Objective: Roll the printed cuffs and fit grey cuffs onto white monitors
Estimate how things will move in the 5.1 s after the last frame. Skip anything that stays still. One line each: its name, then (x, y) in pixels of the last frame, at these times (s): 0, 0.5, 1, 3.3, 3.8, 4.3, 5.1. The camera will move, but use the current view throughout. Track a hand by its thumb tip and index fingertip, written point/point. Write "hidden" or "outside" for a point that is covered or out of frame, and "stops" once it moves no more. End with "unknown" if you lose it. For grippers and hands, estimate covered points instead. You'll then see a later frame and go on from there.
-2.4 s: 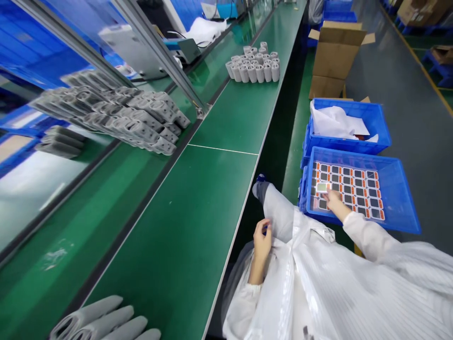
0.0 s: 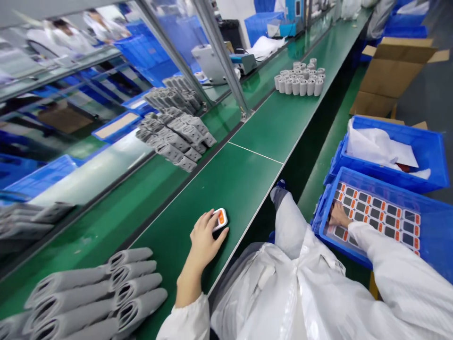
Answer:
white monitor with orange buttons: (219, 219) (224, 215) (220, 219) (209, 224) (211, 224) (212, 216) (181, 224)
white monitor with orange buttons: hidden (351, 213) hidden (198, 208) stops
white monitor with orange buttons: hidden (356, 205) hidden (211, 191) stops
left hand: (225, 227)/(220, 213) (231, 223)/(225, 209) (220, 228)/(221, 208) (215, 226)/(209, 211) (215, 226)/(210, 212) (225, 219)/(216, 203) (211, 224)/(206, 209)

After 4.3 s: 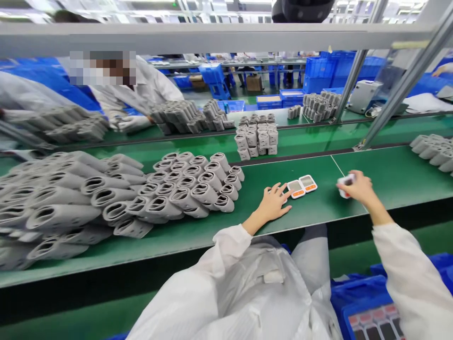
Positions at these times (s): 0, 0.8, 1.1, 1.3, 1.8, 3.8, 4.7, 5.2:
white monitor with orange buttons: (283, 196) (268, 183) stops
white monitor with orange buttons: hidden hidden hidden hidden hidden hidden (408, 321) (342, 190)
white monitor with orange buttons: hidden hidden hidden hidden hidden hidden (437, 296) (350, 174)
white monitor with orange buttons: hidden hidden hidden hidden hidden hidden (437, 332) (354, 187)
left hand: (291, 207)/(295, 191) (283, 201)/(290, 190) (288, 206)/(295, 196) stops

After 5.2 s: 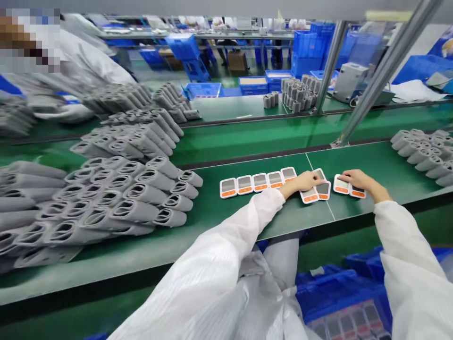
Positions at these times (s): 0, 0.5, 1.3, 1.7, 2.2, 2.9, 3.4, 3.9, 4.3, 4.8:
white monitor with orange buttons: (309, 195) (289, 201) (165, 199) (158, 190) (161, 189) (170, 171) (191, 159) (206, 185) (204, 187) (210, 186)
white monitor with orange buttons: (342, 185) (333, 173) hidden hidden hidden hidden (329, 173) stops
white monitor with orange buttons: (358, 190) (347, 183) hidden hidden hidden hidden hidden (284, 175) hidden hidden
rolled grey cuff: hidden hidden (155, 177) (156, 161) (176, 160) (173, 139) (202, 154) (225, 171) (226, 174) (225, 175)
left hand: (327, 182)/(321, 185) (302, 186)/(296, 177) (152, 183)/(167, 178) (144, 174)/(139, 168) (150, 174)/(145, 167) (153, 148)/(190, 154) (205, 160)/(203, 151) (197, 172)/(212, 173) (198, 179)/(211, 175) (202, 176)/(216, 175)
right hand: (337, 177)/(345, 181) (326, 165)/(329, 163) (164, 174)/(154, 164) (162, 169)/(145, 160) (174, 167)/(170, 153) (170, 154)/(191, 135) (196, 155)/(203, 152) (224, 163)/(224, 168) (223, 167)/(225, 170) (218, 173)/(223, 167)

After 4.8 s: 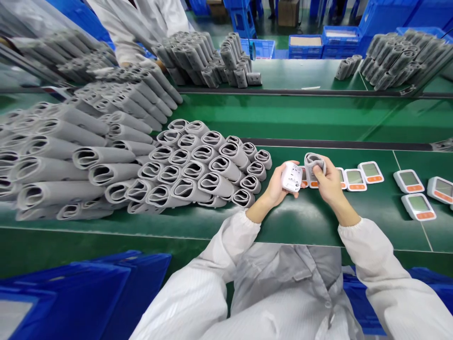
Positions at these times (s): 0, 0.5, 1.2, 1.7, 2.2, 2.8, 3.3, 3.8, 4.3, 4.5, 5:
left hand: (287, 163)/(298, 164) (298, 164)/(303, 168) (289, 163)/(299, 161) (293, 166)/(309, 175) (289, 162)/(303, 168) (297, 171)/(297, 172) (294, 167)/(295, 169) (292, 166)/(307, 174) (308, 184)/(292, 157) (307, 184)/(293, 161) (300, 180)/(290, 160)

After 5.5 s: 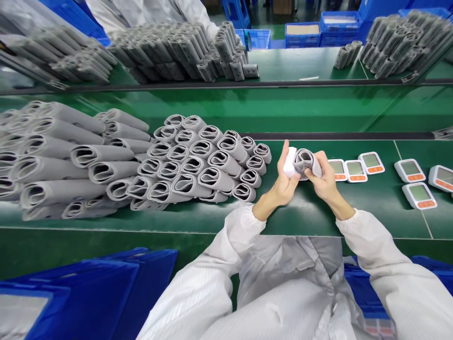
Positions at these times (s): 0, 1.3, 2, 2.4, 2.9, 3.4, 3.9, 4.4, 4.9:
white monitor with orange buttons: (290, 161) (299, 162) (300, 161) (295, 162) (295, 157) (297, 157) (302, 162) (304, 165) (305, 164)
rolled grey cuff: (306, 163) (306, 183) (309, 179) (305, 179) (303, 173) (303, 173) (305, 180) (306, 182) (309, 181)
left hand: (299, 177)/(290, 145) (289, 176)/(298, 152) (294, 177)/(297, 151) (298, 177)/(298, 150) (298, 171)/(299, 147) (300, 170)/(295, 155) (302, 182)/(298, 160) stops
right hand: (303, 169)/(303, 159) (309, 181)/(305, 176) (314, 178)/(307, 168) (312, 178)/(300, 166) (311, 172)/(305, 164) (315, 164)/(305, 154) (307, 179)/(308, 170) (313, 176)/(308, 172) (314, 178)/(312, 174)

